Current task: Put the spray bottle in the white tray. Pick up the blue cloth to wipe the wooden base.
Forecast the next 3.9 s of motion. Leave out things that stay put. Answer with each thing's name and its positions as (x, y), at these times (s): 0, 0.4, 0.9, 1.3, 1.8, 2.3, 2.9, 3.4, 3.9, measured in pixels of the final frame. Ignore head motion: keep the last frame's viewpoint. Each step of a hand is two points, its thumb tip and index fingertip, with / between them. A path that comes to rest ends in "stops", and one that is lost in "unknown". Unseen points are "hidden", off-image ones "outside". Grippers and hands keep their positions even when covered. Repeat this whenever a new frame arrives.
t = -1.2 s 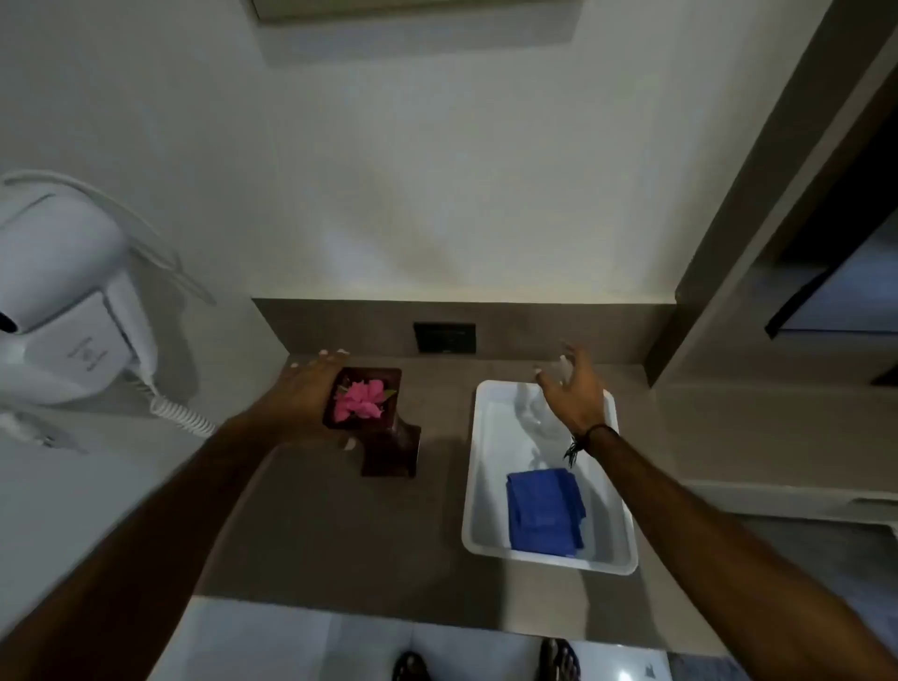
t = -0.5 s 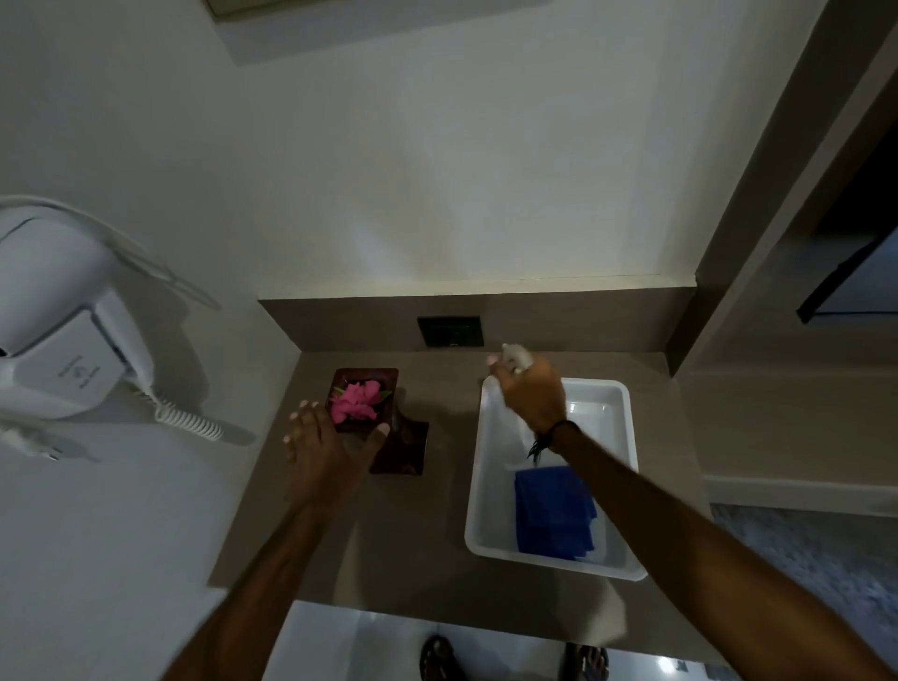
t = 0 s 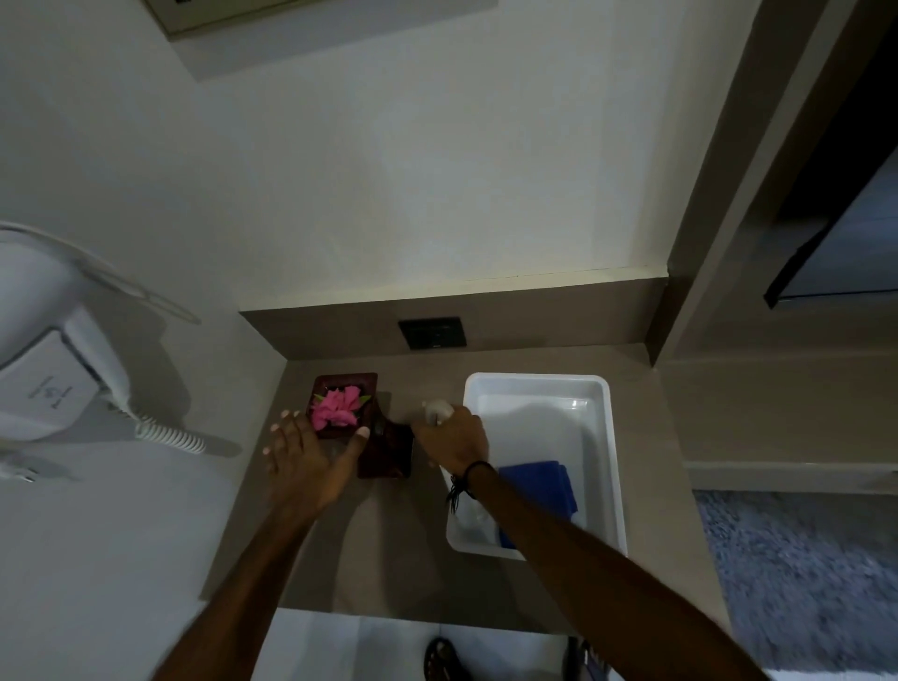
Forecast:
clear spray bottle: (441, 425) (513, 391) (523, 398) stops
blue cloth: (540, 496) (540, 496) (540, 496) (540, 496) (544, 503) (444, 434) (416, 422) (391, 422) (413, 430)
right hand: (417, 422)/(428, 430) (488, 375)/(492, 382) (526, 466)/(562, 411) (552, 470)/(576, 409) (536, 481)/(554, 474) (445, 430)/(455, 423) (394, 429)/(396, 431) (389, 456)/(391, 423) (406, 465)/(405, 428)

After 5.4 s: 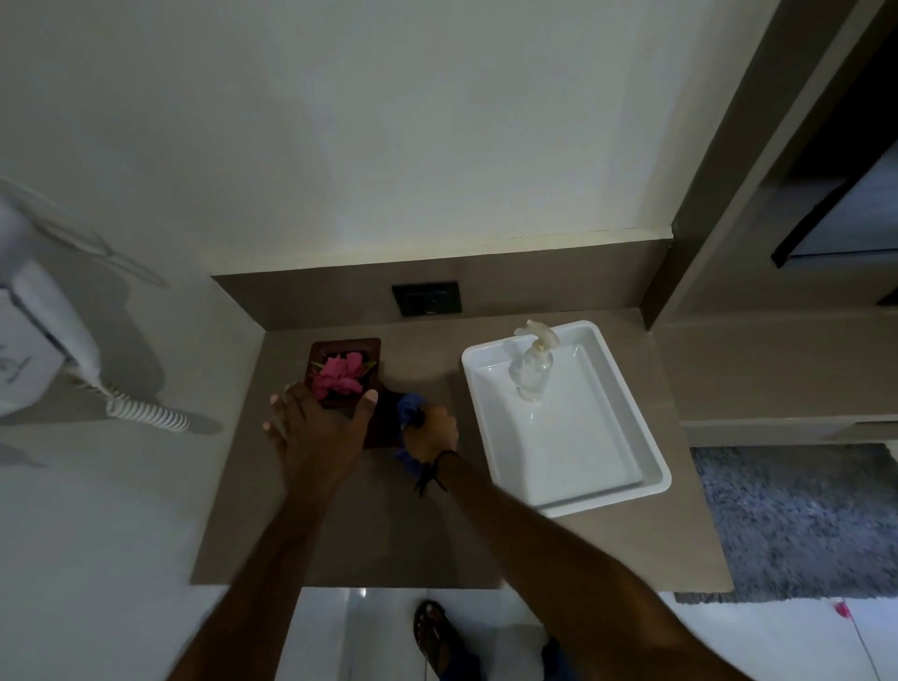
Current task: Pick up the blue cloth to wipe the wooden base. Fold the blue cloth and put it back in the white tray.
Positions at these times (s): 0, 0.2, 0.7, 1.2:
blue cloth: (410, 424) (394, 408) (410, 424) (520, 434)
left hand: (371, 393)/(290, 386) (369, 394)/(290, 386) (369, 394)/(288, 384) (514, 426)/(485, 409)
right hand: (411, 426)/(414, 423) (398, 399)/(394, 393) (418, 408)/(414, 421) (533, 407)/(522, 402)

